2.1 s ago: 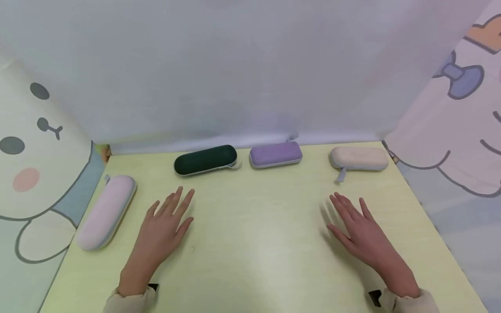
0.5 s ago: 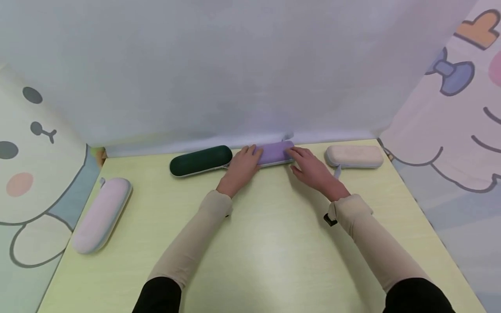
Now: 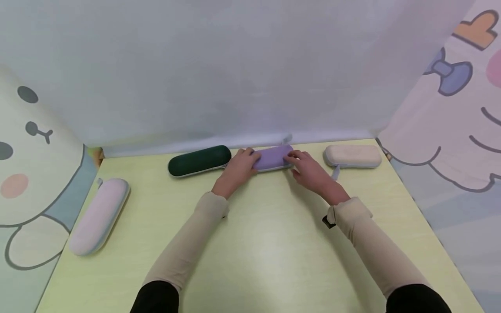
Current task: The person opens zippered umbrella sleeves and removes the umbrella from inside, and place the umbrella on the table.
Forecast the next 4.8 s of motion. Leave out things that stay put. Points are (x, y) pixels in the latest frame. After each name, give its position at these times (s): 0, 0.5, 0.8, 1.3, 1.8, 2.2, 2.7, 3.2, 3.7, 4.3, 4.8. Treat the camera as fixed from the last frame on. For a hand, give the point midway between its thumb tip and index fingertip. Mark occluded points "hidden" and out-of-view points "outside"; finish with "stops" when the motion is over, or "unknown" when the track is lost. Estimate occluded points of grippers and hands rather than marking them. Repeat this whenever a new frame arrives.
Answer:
purple zippered umbrella case: (268, 158) (268, 173) (266, 181) (263, 194) (259, 211) (259, 217) (257, 225) stops
left hand: (259, 165) (256, 180) (255, 189) (249, 206) (245, 223) (251, 224) (250, 232) stops
right hand: (289, 164) (289, 180) (288, 188) (286, 203) (281, 220) (277, 226) (280, 209) (276, 207) (278, 210) (286, 214) (289, 217)

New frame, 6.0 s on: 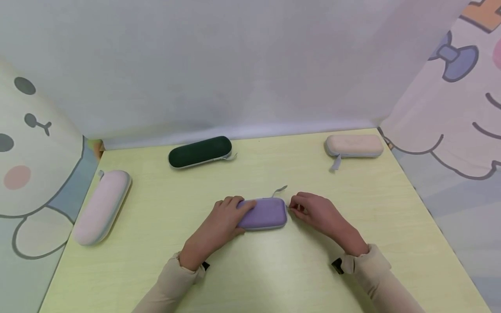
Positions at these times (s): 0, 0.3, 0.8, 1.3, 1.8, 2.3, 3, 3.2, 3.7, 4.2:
right hand: (293, 214) (294, 216) (295, 221) (295, 227) (294, 232) (291, 236) (287, 238) (283, 240) (276, 241) (274, 242)

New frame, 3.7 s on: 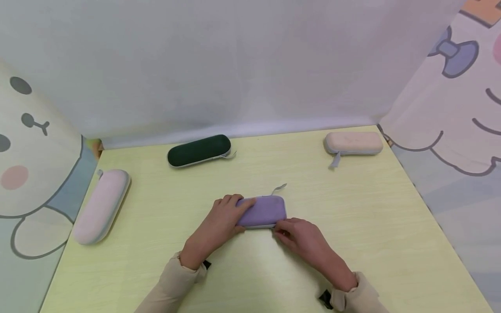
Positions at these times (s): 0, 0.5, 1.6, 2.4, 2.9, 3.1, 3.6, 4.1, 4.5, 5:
purple zippered umbrella case: (257, 212) (256, 212) (256, 212) (259, 211) (259, 218) (261, 220) stops
left hand: (250, 218) (250, 218) (250, 218) (254, 219) (253, 230) (256, 237) (261, 226) (268, 211) (268, 207) (269, 207)
right hand: (276, 239) (274, 240) (265, 241) (273, 232) (276, 220) (277, 216) (279, 214) (281, 215) stops

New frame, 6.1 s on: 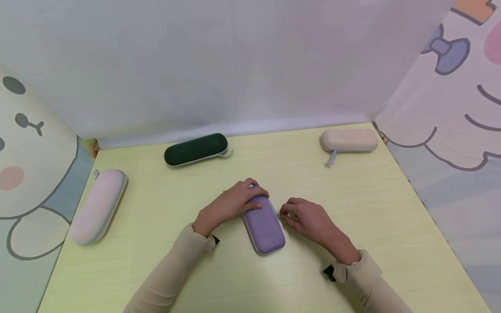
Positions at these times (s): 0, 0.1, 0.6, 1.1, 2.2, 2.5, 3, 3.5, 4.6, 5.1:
left hand: (265, 204) (265, 204) (263, 204) (259, 203) (252, 202) (250, 203) (255, 208) stops
right hand: (283, 221) (283, 221) (285, 222) (288, 222) (295, 215) (293, 208) (289, 204) (288, 203) (291, 204) (294, 206)

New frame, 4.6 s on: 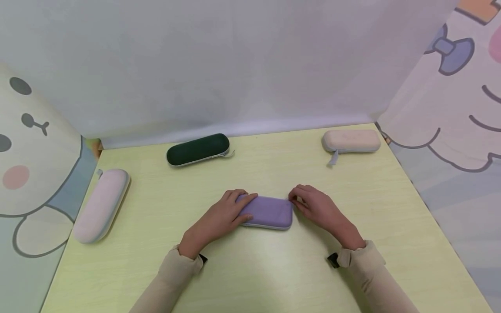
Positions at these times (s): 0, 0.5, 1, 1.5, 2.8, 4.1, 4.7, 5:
right hand: (292, 204) (295, 207) (297, 209) (299, 215) (298, 205) (298, 218) (293, 223) (290, 225)

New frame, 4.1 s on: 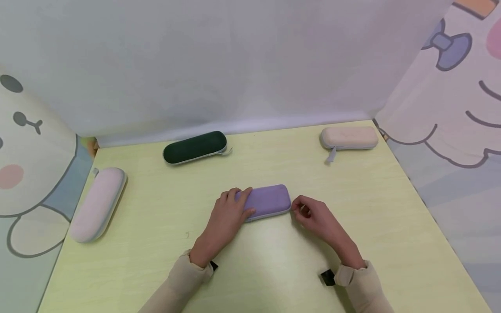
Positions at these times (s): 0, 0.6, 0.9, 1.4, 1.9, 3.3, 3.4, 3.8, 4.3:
right hand: (295, 215) (291, 220) (288, 222) (284, 223) (279, 224) (266, 229) (265, 229) (259, 231) (255, 231)

